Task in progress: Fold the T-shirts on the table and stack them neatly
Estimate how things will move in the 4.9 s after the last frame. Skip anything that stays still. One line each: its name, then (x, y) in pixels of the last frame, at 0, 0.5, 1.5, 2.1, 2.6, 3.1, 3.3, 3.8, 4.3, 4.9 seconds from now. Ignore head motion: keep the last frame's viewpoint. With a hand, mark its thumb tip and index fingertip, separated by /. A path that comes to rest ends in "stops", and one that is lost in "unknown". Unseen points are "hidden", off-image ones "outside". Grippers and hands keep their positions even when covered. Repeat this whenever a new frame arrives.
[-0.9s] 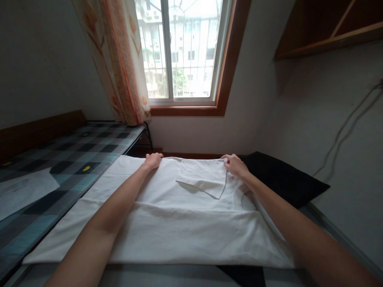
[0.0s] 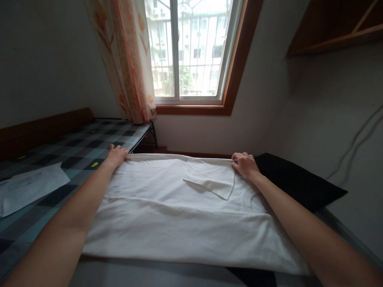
white T-shirt: (183, 206) (179, 206) (175, 213) (175, 213) (179, 213) (180, 213) (178, 211) (177, 208) (175, 212) (198, 213)
left hand: (124, 158)/(127, 159) (105, 155)/(104, 157) (74, 191)/(81, 194) (80, 193)/(86, 188) (161, 216)/(166, 196) (128, 213)/(136, 195) (100, 201)/(107, 189) unknown
right hand: (234, 162)/(233, 161) (238, 158)/(235, 158) (263, 207)/(256, 205) (265, 205)/(255, 201) (220, 214)/(217, 196) (247, 225)/(238, 204) (263, 223)/(253, 206) (261, 225)/(251, 209) stops

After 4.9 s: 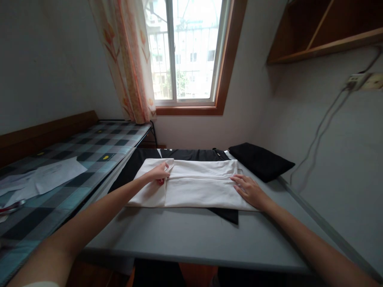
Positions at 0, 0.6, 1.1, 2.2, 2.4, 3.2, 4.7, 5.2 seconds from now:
white T-shirt: (191, 183) (193, 184) (192, 184) (190, 175) (190, 175) (191, 175) (186, 174) (172, 174)
left hand: (169, 177)/(169, 169) (172, 166)/(169, 165) unknown
right hand: (235, 186)/(229, 179) (234, 184)/(230, 178) (232, 164)/(238, 165) (206, 166)/(207, 162) (207, 166)/(208, 162) (207, 166)/(205, 164) (223, 161)/(225, 161) (195, 151)/(192, 149)

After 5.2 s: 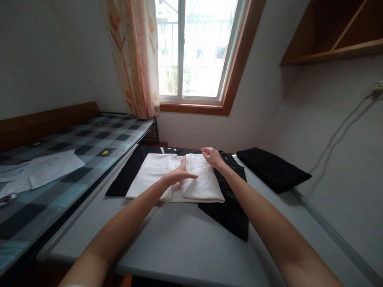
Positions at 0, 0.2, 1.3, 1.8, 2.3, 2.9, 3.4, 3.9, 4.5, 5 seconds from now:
white T-shirt: (177, 177) (176, 178) (174, 178) (174, 176) (175, 178) (212, 178) (208, 176) (194, 177) (192, 177) (191, 177)
left hand: (200, 177)/(185, 156) (199, 183)/(189, 155) (203, 190)/(204, 174) (214, 201)/(216, 199) (195, 160)/(192, 167) (199, 179)/(201, 168) (190, 156)/(195, 157) (188, 170)/(187, 157) (182, 169)/(181, 161) (180, 165)/(178, 158)
right hand: (202, 153)/(199, 151) (199, 155)/(198, 154) (203, 163)/(208, 167) (206, 161)/(206, 164) unknown

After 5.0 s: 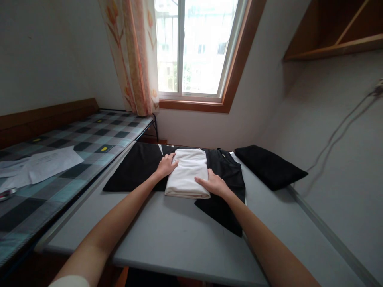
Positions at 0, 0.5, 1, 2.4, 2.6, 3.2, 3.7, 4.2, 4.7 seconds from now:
white T-shirt: (188, 173) (212, 168) (219, 169) (218, 169) (217, 169) (215, 169) (216, 169) (217, 170) (221, 171)
left hand: (178, 161)/(175, 154) (176, 155)/(177, 154) (191, 172)/(195, 164) (191, 167)/(193, 167) (191, 167)/(193, 167) (203, 150)/(202, 151) (206, 150)/(204, 150) (210, 154)/(213, 152) (203, 163)/(205, 158)
right hand: (196, 177)/(204, 175) (229, 163)/(233, 152) (237, 166)/(244, 160) (218, 168)/(222, 160) (221, 172)/(225, 162) (222, 172)/(225, 163) (221, 172)/(225, 163) (221, 172)/(224, 163) (246, 169)/(250, 169)

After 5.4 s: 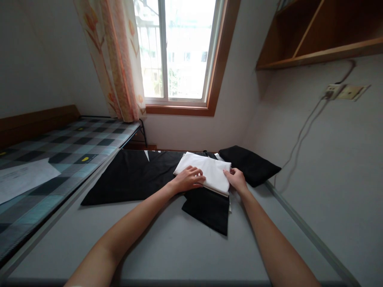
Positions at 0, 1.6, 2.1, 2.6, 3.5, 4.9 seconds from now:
white T-shirt: (205, 171) (211, 165) (242, 126) (250, 158) stops
black T-shirt with white logo: (159, 174) (159, 174) (159, 174) (159, 174) (171, 175) (173, 167)
left hand: (203, 186)/(204, 181) (161, 168)/(161, 171) (161, 170)/(162, 171) (161, 170)/(162, 170) (162, 170)/(162, 170) (147, 173)/(149, 168)
right hand: (224, 170)/(226, 171) (228, 163)/(227, 152) (259, 126)/(257, 115) (259, 168)/(264, 165) (219, 175)/(217, 172) (207, 175)/(204, 172)

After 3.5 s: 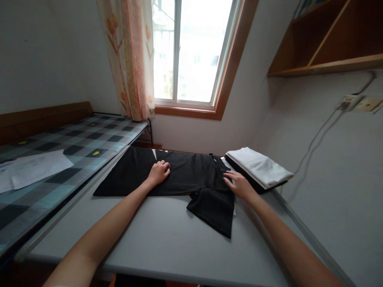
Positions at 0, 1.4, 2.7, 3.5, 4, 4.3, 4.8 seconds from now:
black T-shirt with white logo: (180, 174) (182, 164) (192, 164) (192, 164) (183, 166) (179, 168) (176, 166)
left hand: (168, 169)/(169, 169) (155, 171)/(157, 166) (193, 164)/(192, 159) (187, 181)/(188, 174) (146, 179)/(151, 169) (147, 178)/(149, 167) (131, 172)/(138, 171)
right hand: (225, 179)/(223, 175) (213, 177)/(210, 174) (231, 168)/(225, 166) (224, 181)/(219, 176) (225, 179)/(219, 175) (225, 180)/(218, 176) (228, 185)/(219, 175)

